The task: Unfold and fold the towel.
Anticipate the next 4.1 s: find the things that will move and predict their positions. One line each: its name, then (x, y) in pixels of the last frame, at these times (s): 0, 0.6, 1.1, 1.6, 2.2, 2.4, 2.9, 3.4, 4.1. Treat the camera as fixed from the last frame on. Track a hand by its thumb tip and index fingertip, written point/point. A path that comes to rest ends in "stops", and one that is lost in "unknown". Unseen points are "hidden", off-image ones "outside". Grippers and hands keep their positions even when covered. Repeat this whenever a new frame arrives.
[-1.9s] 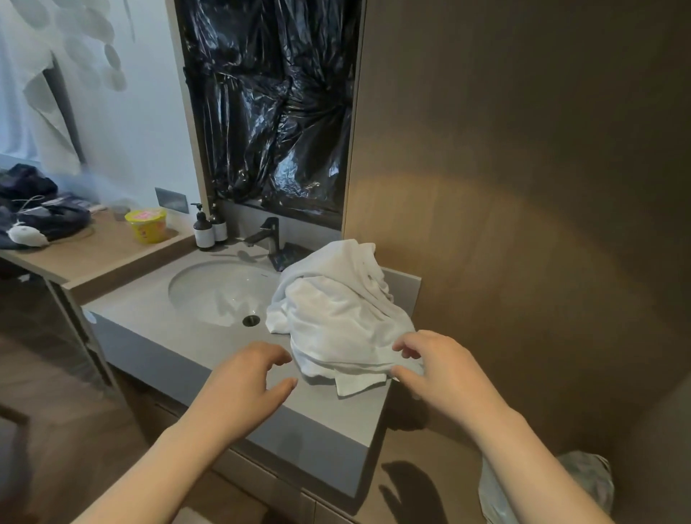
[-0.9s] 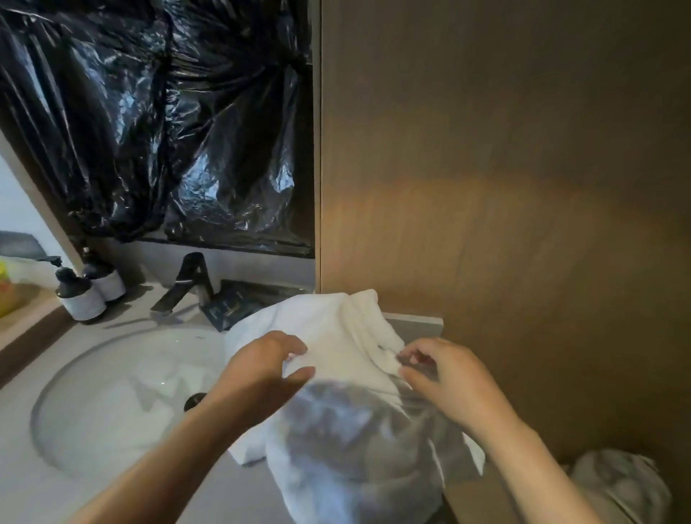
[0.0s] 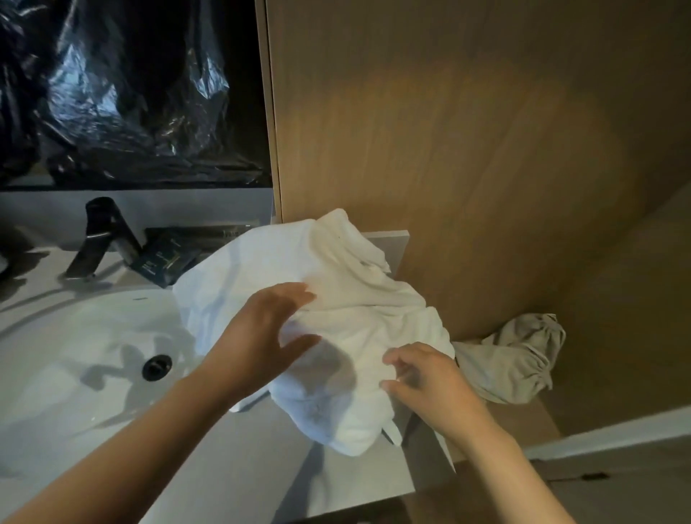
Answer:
white towel: (351, 362) (355, 367) (338, 369) (346, 324) (357, 302) (359, 255) (391, 168) (348, 293) (322, 303)
left hand: (320, 337)/(313, 298) (306, 381)/(302, 364) (313, 286)/(307, 292) (304, 255)/(292, 239) (285, 263)/(275, 277) (287, 158)/(276, 172) outside (287, 241)/(276, 232) (272, 356)/(259, 322)
right hand: (382, 380)/(381, 360) (398, 372)/(405, 383) (428, 270)/(430, 287) (421, 219)/(428, 240) (430, 191)/(433, 215) (468, 100)/(462, 134) outside (406, 228)/(402, 217) (375, 282)/(367, 277)

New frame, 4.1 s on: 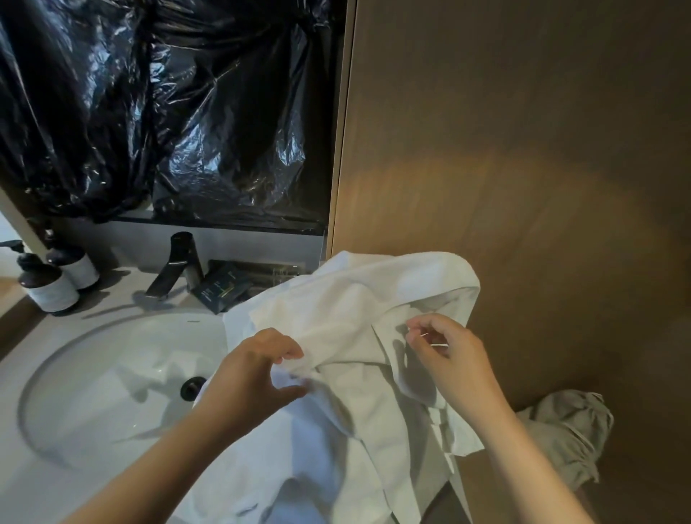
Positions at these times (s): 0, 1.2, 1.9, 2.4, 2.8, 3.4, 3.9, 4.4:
white towel: (362, 346) (344, 332) (363, 330) (377, 301) (421, 174) (401, 175) (421, 159) (412, 161)
left hand: (312, 388)/(304, 355) (293, 247)/(296, 259) (312, 209)/(274, 232) (284, 158)/(260, 181) outside outside outside outside
right hand: (411, 333)/(405, 327) (375, 292)/(373, 313) (443, 238)/(448, 250) (497, 204)/(517, 236) outside outside outside (521, 25)/(530, 70)

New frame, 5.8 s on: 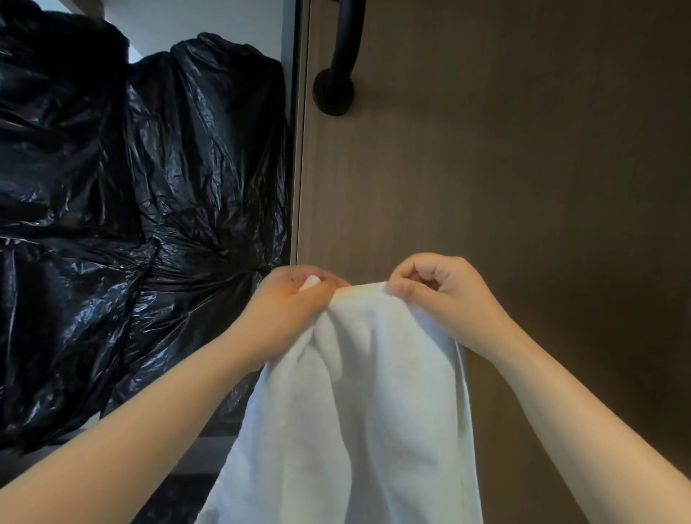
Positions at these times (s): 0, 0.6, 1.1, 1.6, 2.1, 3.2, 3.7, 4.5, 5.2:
white towel: (356, 416) (329, 405) (333, 408) (332, 418) (330, 403) (333, 489) outside outside outside
left hand: (336, 284)/(353, 293) (304, 257)/(305, 262) (284, 281)/(278, 285) (356, 301)/(360, 295) (332, 275)/(330, 282) (344, 383)/(329, 374) (297, 440)/(294, 431) (328, 449)/(334, 434) (333, 465)/(335, 447)
right hand: (386, 282)/(388, 292) (421, 312)/(413, 321) (426, 299)/(419, 309) (389, 290)/(380, 299) (412, 322)/(405, 332) (415, 384)/(400, 399) (372, 433)/(362, 437) (361, 445)/(354, 458) (349, 450)/(340, 464)

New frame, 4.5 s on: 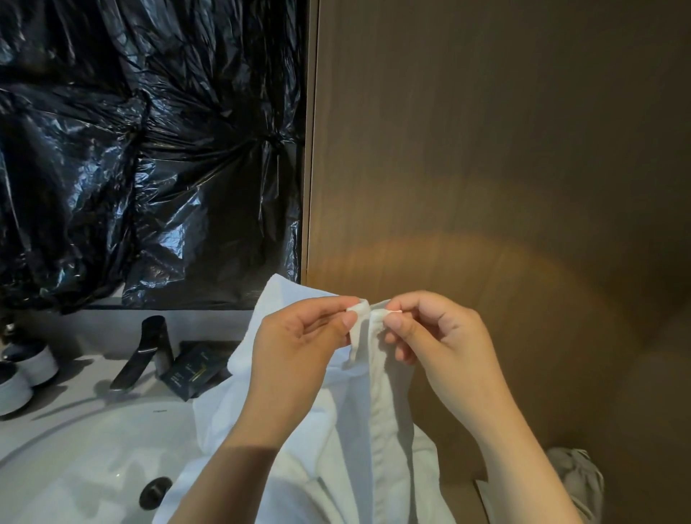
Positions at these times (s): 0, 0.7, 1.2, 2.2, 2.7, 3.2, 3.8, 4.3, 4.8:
white towel: (335, 416) (332, 427) (337, 421) (332, 337) (352, 303) (384, 284) (395, 251) (388, 320) (392, 360)
left hand: (351, 315)/(358, 301) (357, 329)/(359, 313) (339, 308)/(346, 290) (270, 182)/(287, 172) (247, 111)/(262, 104) (238, 100)/(253, 84) (253, 76)/(264, 62) (370, 198)/(374, 192) (386, 268)/(381, 255)
right hand: (387, 313)/(380, 323) (374, 317)/(365, 328) (367, 316)/(367, 335) (420, 256)/(445, 291) (480, 197)/(514, 233) (532, 165)/(546, 182) (552, 120)/(561, 134) (438, 217)/(435, 206) (418, 252)/(414, 265)

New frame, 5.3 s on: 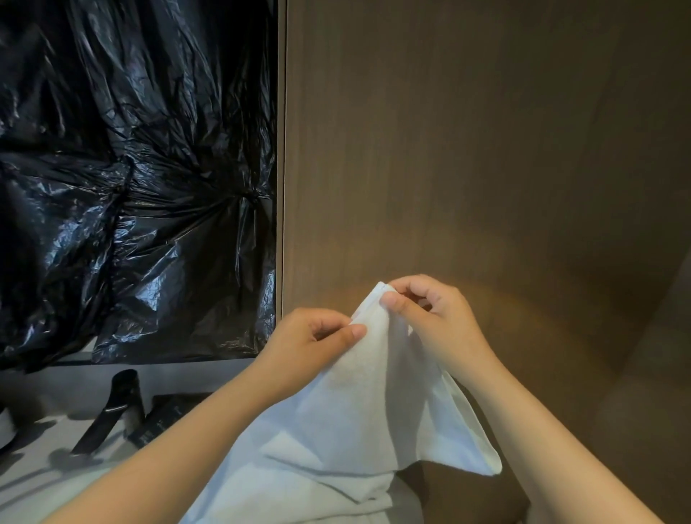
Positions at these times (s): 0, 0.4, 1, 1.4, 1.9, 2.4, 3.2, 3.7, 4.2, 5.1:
white towel: (367, 405) (382, 386) (417, 366) (425, 334) (433, 316) (406, 306) (370, 310) (317, 356) (348, 365) (365, 397)
left hand: (362, 326)/(353, 348) (351, 323)/(328, 340) (331, 317)/(312, 338) (315, 273)/(291, 300) (301, 209)/(285, 234) (284, 165)/(279, 177) (278, 144)/(275, 169) (371, 203)/(352, 221) (368, 287)/(355, 284) (365, 312)/(361, 299)
right hand: (385, 292)/(381, 298) (423, 252)/(421, 271) (481, 177)/(483, 195) (525, 144)/(523, 155) (586, 126)/(576, 148) (593, 146)/(578, 165) (533, 188)/(527, 204) (397, 252)/(392, 242) (412, 259)/(421, 293) (424, 257)/(411, 271)

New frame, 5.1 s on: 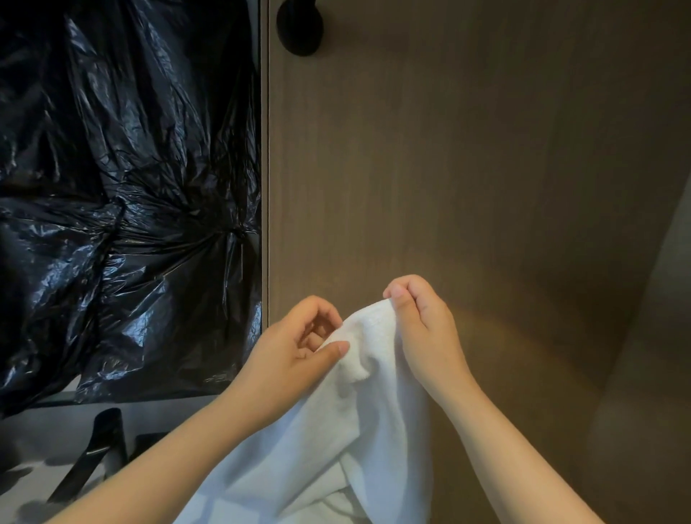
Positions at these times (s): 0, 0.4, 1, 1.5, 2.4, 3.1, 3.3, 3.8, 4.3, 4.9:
white towel: (345, 427) (360, 412) (437, 417) (415, 384) (400, 400) (354, 428) (354, 438) (363, 434) (362, 438) (334, 400)
left hand: (344, 343)/(340, 330) (342, 362)/(337, 356) (320, 391)/(320, 392) (287, 316)/(276, 326) (312, 266)/(318, 271) (328, 314)/(334, 317) (330, 320)/(340, 320) (351, 328)/(370, 325) (356, 346)/(365, 333) (298, 287)/(305, 282)
right hand: (398, 289)/(386, 302) (421, 262)/(408, 275) (479, 211)/(461, 222) (517, 221)/(507, 227) (507, 248)/(495, 248) (391, 311)/(385, 315) (381, 330)/(372, 324) (363, 335)/(377, 343) (364, 328)/(369, 341) (390, 328)/(401, 354)

